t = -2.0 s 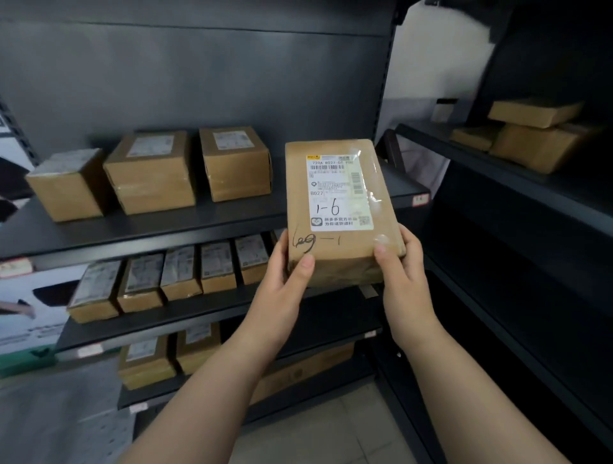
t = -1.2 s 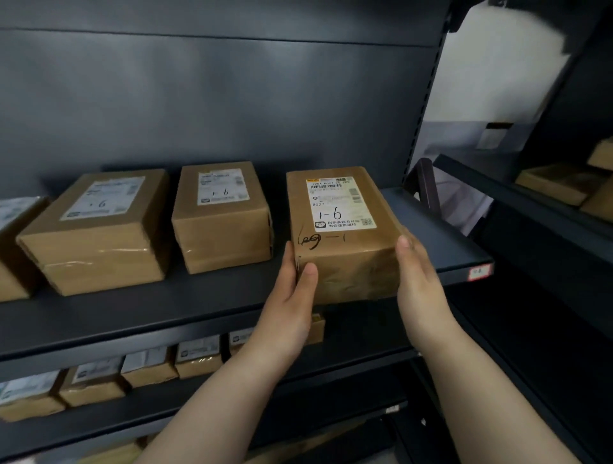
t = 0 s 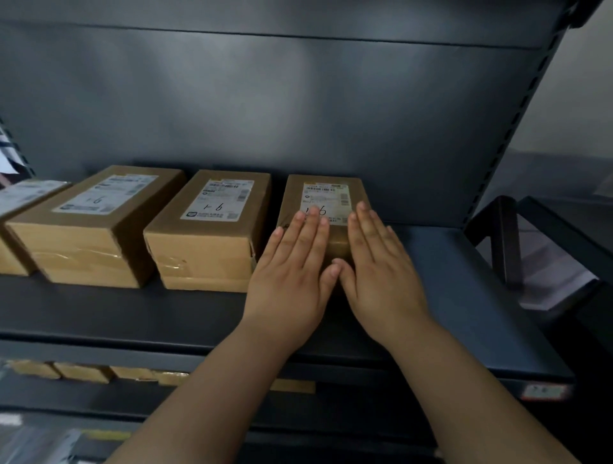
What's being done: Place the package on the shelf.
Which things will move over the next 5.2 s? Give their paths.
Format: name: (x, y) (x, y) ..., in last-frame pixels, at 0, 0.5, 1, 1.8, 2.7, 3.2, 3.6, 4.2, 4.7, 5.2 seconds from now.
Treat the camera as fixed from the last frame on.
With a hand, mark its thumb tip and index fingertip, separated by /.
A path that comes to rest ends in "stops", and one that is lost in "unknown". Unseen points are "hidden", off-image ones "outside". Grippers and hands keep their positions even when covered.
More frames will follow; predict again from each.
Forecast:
left hand: (335, 259)/(318, 219) (338, 293)/(332, 245) outside unknown
right hand: (338, 256)/(356, 216) (340, 290)/(378, 246) outside unknown

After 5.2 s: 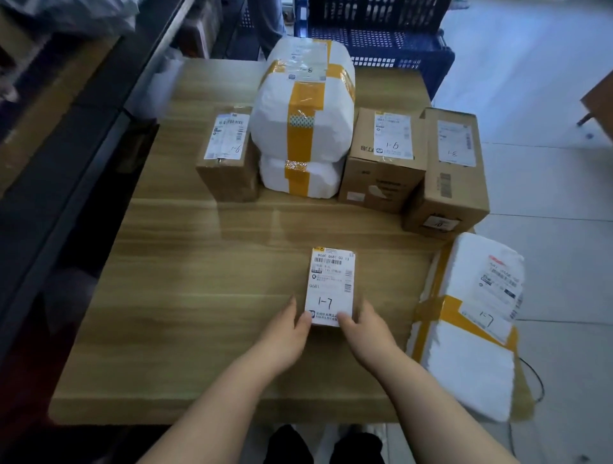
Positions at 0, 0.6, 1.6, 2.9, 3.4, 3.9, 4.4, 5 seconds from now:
small cardboard box marked 1-7: (330, 287) (318, 251) hidden hidden hidden hidden hidden hidden
left hand: (310, 310)/(298, 296) (323, 306)/(311, 272) unknown
right hand: (340, 311)/(354, 295) (347, 295)/(347, 235) unknown

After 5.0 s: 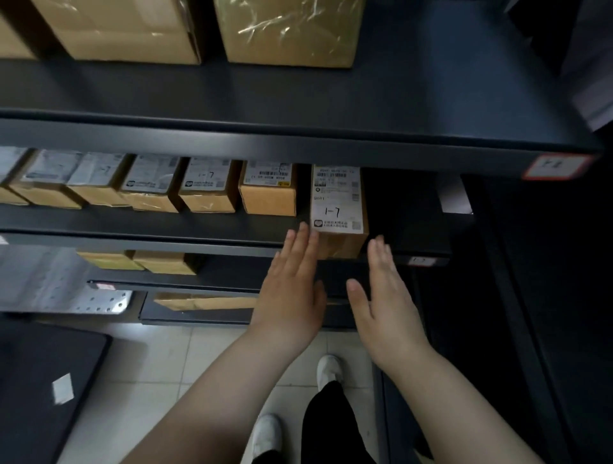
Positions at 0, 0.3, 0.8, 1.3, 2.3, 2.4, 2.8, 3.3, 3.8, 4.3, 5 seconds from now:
small cardboard box marked 1-7: (338, 210) (338, 212) (337, 201) (336, 198) (334, 181) stops
left hand: (321, 276)/(313, 220) (322, 293)/(329, 239) (327, 271)/(330, 218) (329, 228)/(330, 181) outside outside unknown
right hand: (348, 278)/(371, 233) (356, 310)/(357, 248) (345, 277)/(354, 221) (343, 234)/(348, 183) outside outside unknown

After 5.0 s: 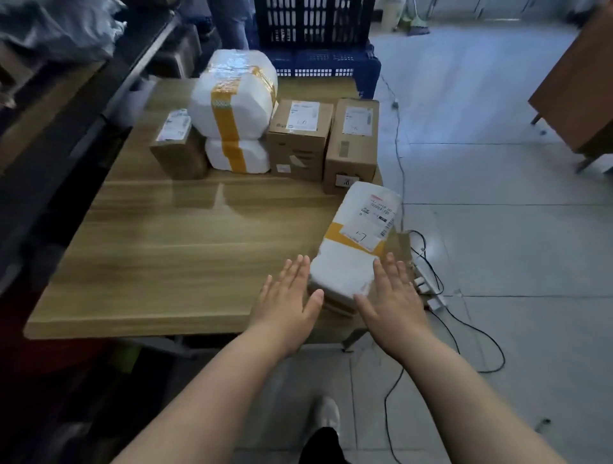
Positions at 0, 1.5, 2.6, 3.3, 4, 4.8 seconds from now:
white foam package with yellow tape marked 1-7: (354, 244) outside hidden hidden hidden hidden
left hand: (318, 286)/(304, 251) outside unknown
right hand: (357, 287)/(380, 251) outside unknown

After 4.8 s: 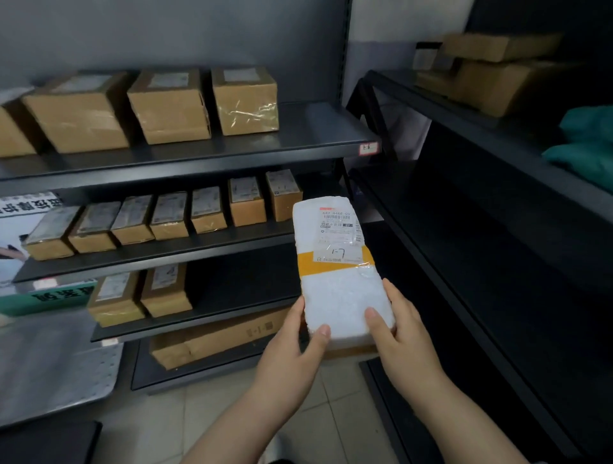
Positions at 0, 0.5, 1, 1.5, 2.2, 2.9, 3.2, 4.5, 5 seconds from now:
white foam package with yellow tape marked 1-7: (340, 273) (330, 219) (341, 203) (343, 192) (336, 189) (332, 188) (331, 185) hidden hidden
left hand: (326, 322)/(312, 285) (316, 243)/(313, 224) (340, 225)/(328, 209) (340, 213)/(321, 199) (338, 221)/(334, 196) (328, 212)/(325, 186) (327, 217)/(325, 195) outside unknown
right hand: (368, 308)/(382, 275) (344, 243)/(362, 229) (358, 223)/(366, 212) (361, 206)/(368, 188) (355, 230)/(347, 197) (345, 207)/(341, 177) (343, 217)/(339, 188) outside unknown

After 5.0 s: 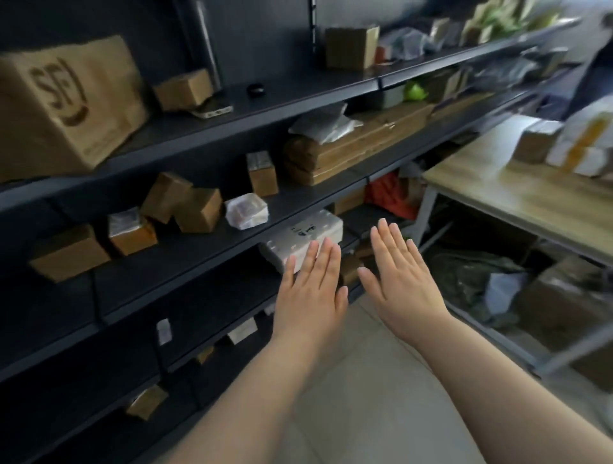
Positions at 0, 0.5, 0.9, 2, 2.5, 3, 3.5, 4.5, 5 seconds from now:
small narrow cardboard box marked 1-6: (537, 141) (537, 141) (537, 141) (537, 141) (537, 141) (537, 141) (540, 139) (539, 175) (531, 185)
left hand: (345, 276)/(333, 237) (425, 199)/(424, 171) (457, 161)/(462, 139) (597, 142)/(592, 128) (556, 121)/(556, 107) (532, 126)/(534, 118) (529, 138)/(527, 133) (538, 171)/(523, 162) (532, 171)/(513, 171)
right hand: (360, 263)/(375, 218) (445, 190)/(466, 165) (487, 159)/(516, 146) outside (586, 113)/(601, 110) (546, 117)/(559, 112) (535, 130)/(544, 131) (550, 172)/(553, 170) (556, 174)/(568, 173)

